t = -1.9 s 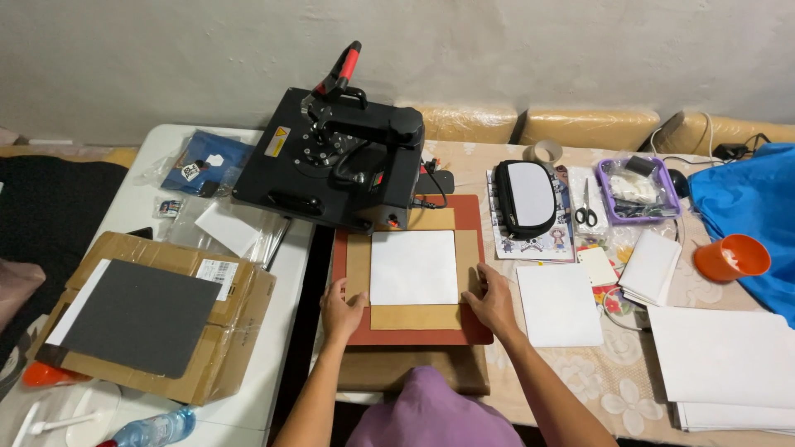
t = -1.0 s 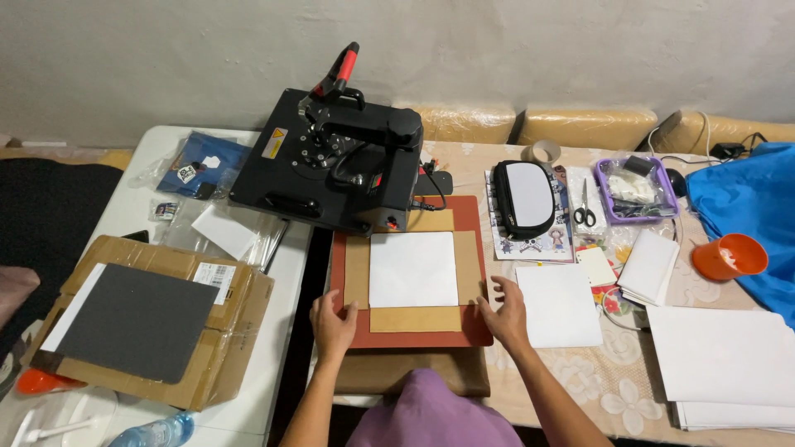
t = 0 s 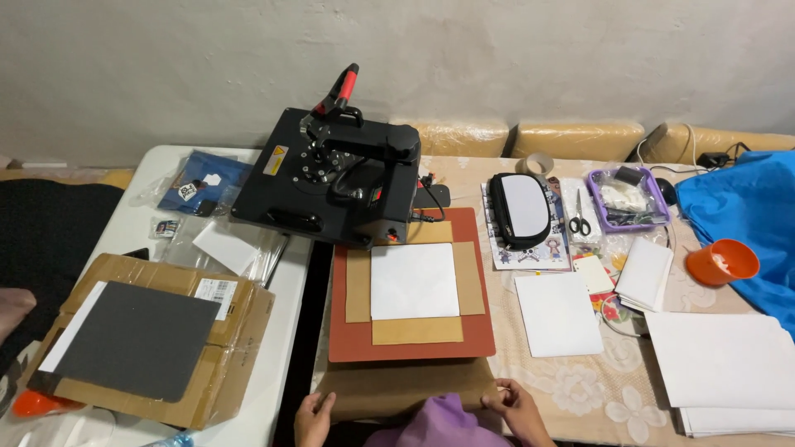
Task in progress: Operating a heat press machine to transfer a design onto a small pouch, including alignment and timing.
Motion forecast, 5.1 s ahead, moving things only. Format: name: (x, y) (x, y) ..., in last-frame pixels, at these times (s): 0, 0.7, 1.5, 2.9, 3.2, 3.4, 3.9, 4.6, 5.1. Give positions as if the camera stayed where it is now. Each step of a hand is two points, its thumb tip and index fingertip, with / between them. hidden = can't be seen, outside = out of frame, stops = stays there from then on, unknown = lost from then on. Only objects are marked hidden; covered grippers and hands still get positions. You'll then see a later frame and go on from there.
brown Teflon sheet: (407, 386) (419, 323) (414, 324) (410, 291) stops
black swing-away heat press head with red handle: (323, 173) (323, 173) (323, 173) (323, 173) (323, 173) (323, 173) (322, 177) (321, 204) (386, 275)
left hand: (333, 390)/(321, 396) (306, 341)/(301, 338) (328, 336)/(326, 332) (321, 335)/(303, 325) (354, 369)/(339, 351) (372, 369)/(364, 352) (307, 237)/(303, 199) (331, 253)/(330, 243) (456, 291)/(456, 275)
right hand: (482, 398)/(489, 383) (520, 329)/(520, 304) (502, 296)/(498, 283) (501, 331)/(512, 318) (506, 378)/(514, 369) (496, 398)/(499, 394) (492, 438)/(494, 435) (532, 385)/(532, 372) (449, 256)/(463, 237)

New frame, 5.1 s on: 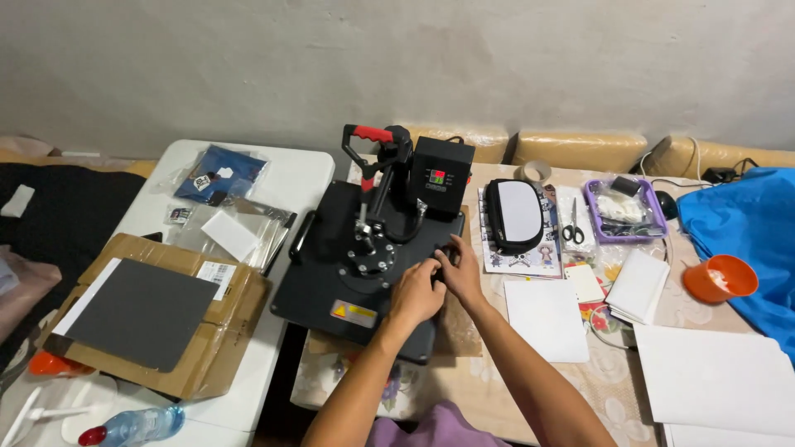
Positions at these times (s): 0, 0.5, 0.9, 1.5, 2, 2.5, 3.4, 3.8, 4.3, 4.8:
black swing-away heat press head with red handle: (370, 261) (404, 262) (388, 265) (392, 269) (395, 258) stops
left hand: (438, 283)/(440, 268) (344, 257)/(328, 244) (331, 257)/(319, 239) (397, 224)/(380, 186) (443, 140)/(415, 110) (428, 141)/(413, 136) stops
right hand: (436, 249)/(451, 233) (472, 238)/(487, 223) (463, 250)/(481, 233) (443, 224)/(453, 194) (431, 202)/(451, 174) (463, 247)/(484, 231) (460, 251)/(478, 234) stops

